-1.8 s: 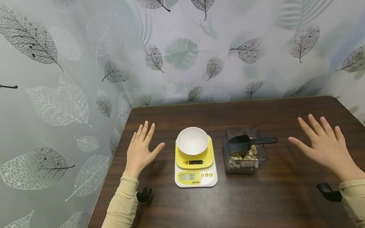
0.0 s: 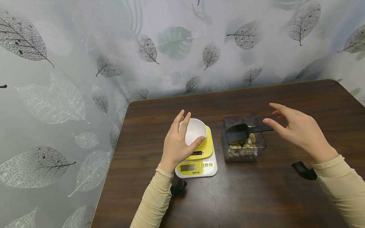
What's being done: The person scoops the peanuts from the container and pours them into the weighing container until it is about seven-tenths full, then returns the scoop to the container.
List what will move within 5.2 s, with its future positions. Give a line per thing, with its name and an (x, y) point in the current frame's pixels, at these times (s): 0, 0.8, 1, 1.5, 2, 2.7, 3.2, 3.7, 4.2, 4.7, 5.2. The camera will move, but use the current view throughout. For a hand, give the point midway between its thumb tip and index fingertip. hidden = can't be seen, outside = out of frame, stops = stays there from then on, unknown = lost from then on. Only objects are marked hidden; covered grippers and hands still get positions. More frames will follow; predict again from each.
black plastic scoop: (246, 131) (246, 131) (246, 131) (246, 130) (257, 120) (257, 127) (253, 130) (255, 133) stops
left hand: (198, 126) (234, 133) (236, 135) stops
right hand: (269, 115) (264, 121) (264, 123) (266, 123) (267, 112) (255, 122) (254, 127) (263, 127) (267, 125) (269, 127) (269, 129)

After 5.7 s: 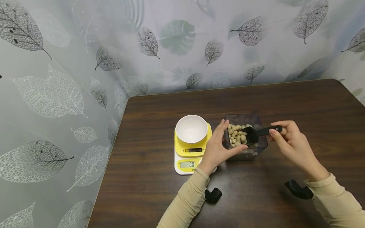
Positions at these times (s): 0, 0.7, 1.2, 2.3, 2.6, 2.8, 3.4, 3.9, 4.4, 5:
right hand: (273, 128) (271, 128) (269, 127) (271, 124) (273, 126) (274, 127) (281, 127) stops

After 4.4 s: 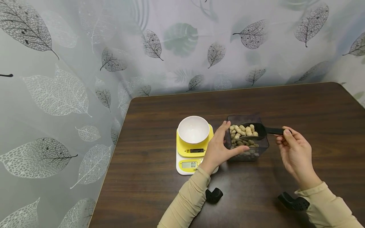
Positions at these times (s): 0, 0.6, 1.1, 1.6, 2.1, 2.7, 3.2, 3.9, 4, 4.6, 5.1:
black plastic scoop: (262, 131) (262, 131) (264, 130) (265, 127) (257, 115) (224, 113) (218, 117) (215, 122) stops
scoopful of peanuts: (245, 131) (245, 131) (246, 130) (247, 127) (238, 116) (208, 115) (204, 119) (203, 126) (203, 126) (197, 131) (193, 134)
right hand: (286, 130) (284, 130) (287, 130) (289, 127) (280, 113) (245, 109) (237, 112) (234, 114) (234, 114) (231, 113) (230, 113)

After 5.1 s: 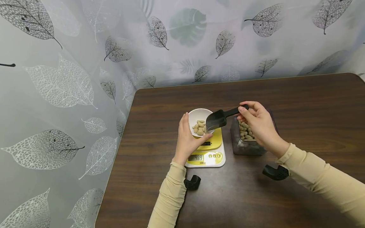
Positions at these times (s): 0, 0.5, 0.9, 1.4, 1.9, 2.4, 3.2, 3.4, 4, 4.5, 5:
black plastic scoop: (223, 116) (223, 115) (229, 107) (261, 97) (282, 109) (276, 112) (271, 118) (270, 117) (269, 121) (271, 124) (270, 124)
right hand: (241, 106) (242, 105) (251, 97) (293, 86) (311, 96) (297, 99) (281, 108) (280, 109) (282, 114) (283, 117) (284, 117)

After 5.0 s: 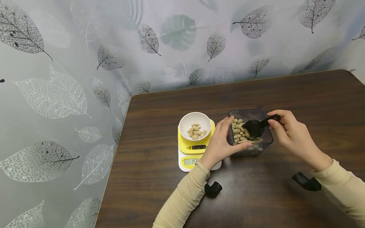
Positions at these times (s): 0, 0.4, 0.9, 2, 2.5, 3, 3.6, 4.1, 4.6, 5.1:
black plastic scoop: (259, 125) (259, 124) (256, 125) (251, 124) (252, 124) (251, 124) (258, 125) (263, 125) (267, 124) (267, 124)
scoopful of peanuts: hidden hidden hidden (241, 128) (241, 128) (241, 129) (245, 129) (247, 130) (250, 128) (250, 128)
right hand: (272, 117) (273, 117) (272, 119) (270, 118) (270, 116) (270, 116) (281, 117) (287, 118) (290, 119) (290, 119)

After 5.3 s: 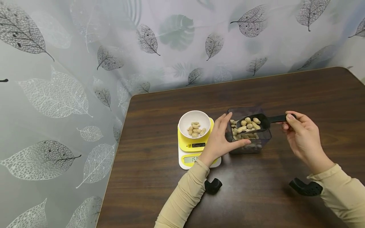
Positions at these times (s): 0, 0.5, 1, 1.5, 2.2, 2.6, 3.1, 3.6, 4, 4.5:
black plastic scoop: (266, 120) (268, 112) (250, 99) (225, 101) (213, 112) (212, 113) (213, 116) (213, 115) (214, 114) (221, 104)
scoopful of peanuts: (249, 125) (249, 116) (232, 104) (210, 105) (201, 116) (200, 119) (203, 123) (196, 128) stops
left hand: (241, 127) (237, 120) (222, 112) (204, 112) (193, 123) (192, 124) (193, 125) (193, 125) (193, 125) (199, 118)
right hand: (289, 115) (290, 105) (273, 92) (246, 93) (231, 102) (230, 104) (226, 105) (226, 104) (226, 104) (239, 93)

